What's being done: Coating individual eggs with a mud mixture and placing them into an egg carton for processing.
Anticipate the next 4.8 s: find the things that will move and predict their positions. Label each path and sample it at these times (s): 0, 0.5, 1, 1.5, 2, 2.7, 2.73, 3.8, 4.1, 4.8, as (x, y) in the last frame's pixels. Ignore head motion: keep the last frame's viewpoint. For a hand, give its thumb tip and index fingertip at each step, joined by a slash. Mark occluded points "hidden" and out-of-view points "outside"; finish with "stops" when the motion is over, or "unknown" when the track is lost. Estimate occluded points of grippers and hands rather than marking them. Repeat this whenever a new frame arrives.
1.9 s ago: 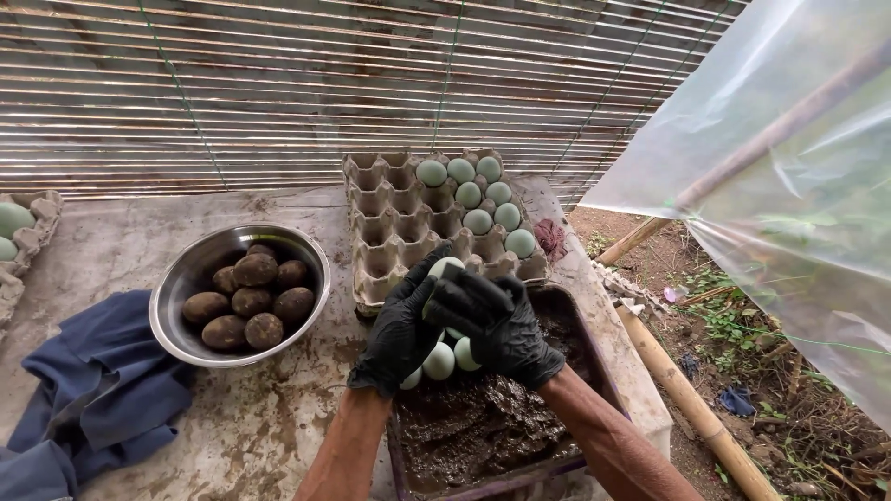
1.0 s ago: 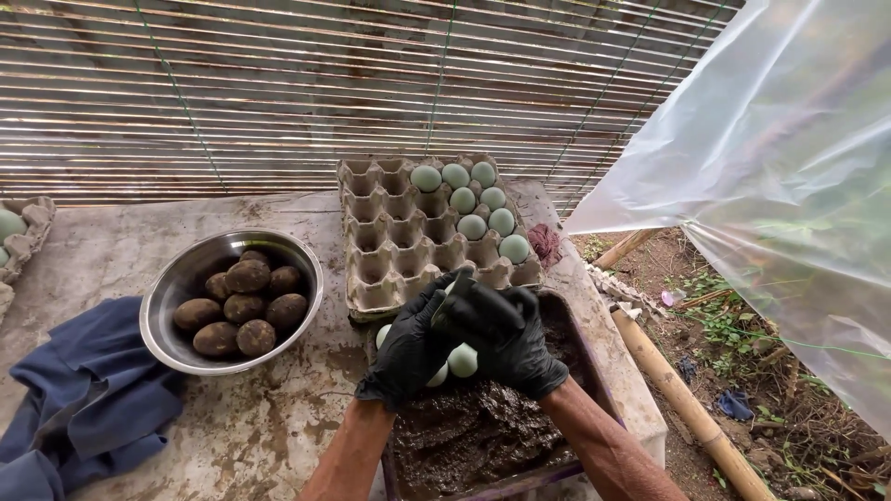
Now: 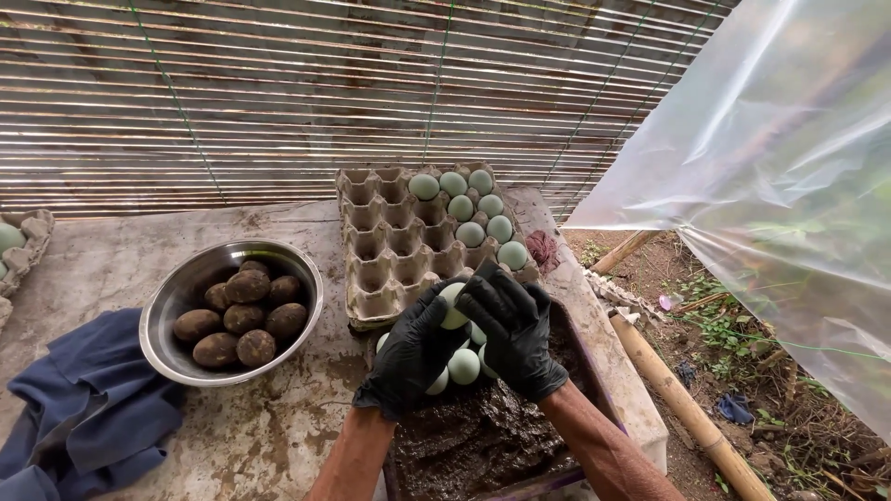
dark sandpaper piece: (484, 277) (461, 302) (471, 298) (484, 276) (463, 301) (468, 297) (480, 286) (473, 301) (467, 301) (475, 293)
left hand: (447, 298)/(456, 275) (444, 291)/(457, 272) (440, 291)/(453, 272) (443, 296)/(457, 273) (444, 293)/(454, 276) (468, 298)/(460, 263) (458, 296)/(456, 266) (438, 288)/(452, 289) stops
right hand: (477, 321)/(462, 294) (467, 329)/(459, 301) (484, 321)/(462, 303) (486, 318)/(466, 294) (460, 339)/(437, 335) (489, 324)/(465, 318) (490, 324)/(466, 318) (486, 333)/(465, 323) (483, 334)/(461, 322) (483, 340)/(463, 326)

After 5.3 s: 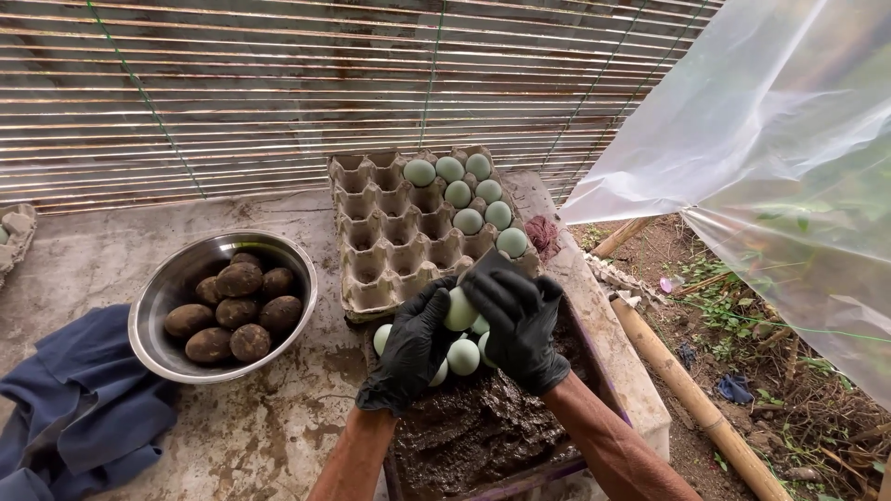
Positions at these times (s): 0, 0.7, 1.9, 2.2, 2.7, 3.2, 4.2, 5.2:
pale green duck egg: (458, 308) (453, 300) (459, 305) (454, 301) (450, 294) (447, 292) (446, 290) (452, 294)
dark sandpaper piece: (489, 269) (483, 267) (488, 266) (488, 264) (469, 287) (469, 293) (468, 293) (488, 261)
left hand: (451, 287)/(456, 268) (445, 289)/(460, 266) (450, 295)/(460, 274) (449, 287)/(464, 271) (438, 281)/(457, 263) (432, 286)/(446, 266) (426, 283)/(439, 264) (446, 286)/(457, 256)
right hand: (505, 313)/(466, 287) (486, 324)/(459, 286) (500, 323)/(469, 280) (505, 318)/(468, 285) (460, 330)/(453, 325) (476, 334)/(446, 331) (463, 336)/(456, 319) (471, 325)/(446, 319)

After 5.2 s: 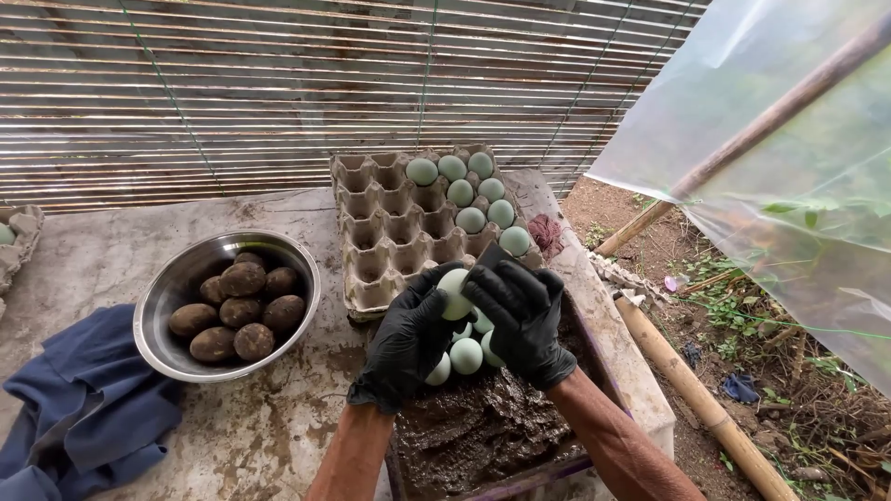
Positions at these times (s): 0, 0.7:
right hand: (473, 325)/(448, 318) (490, 316)/(459, 309)

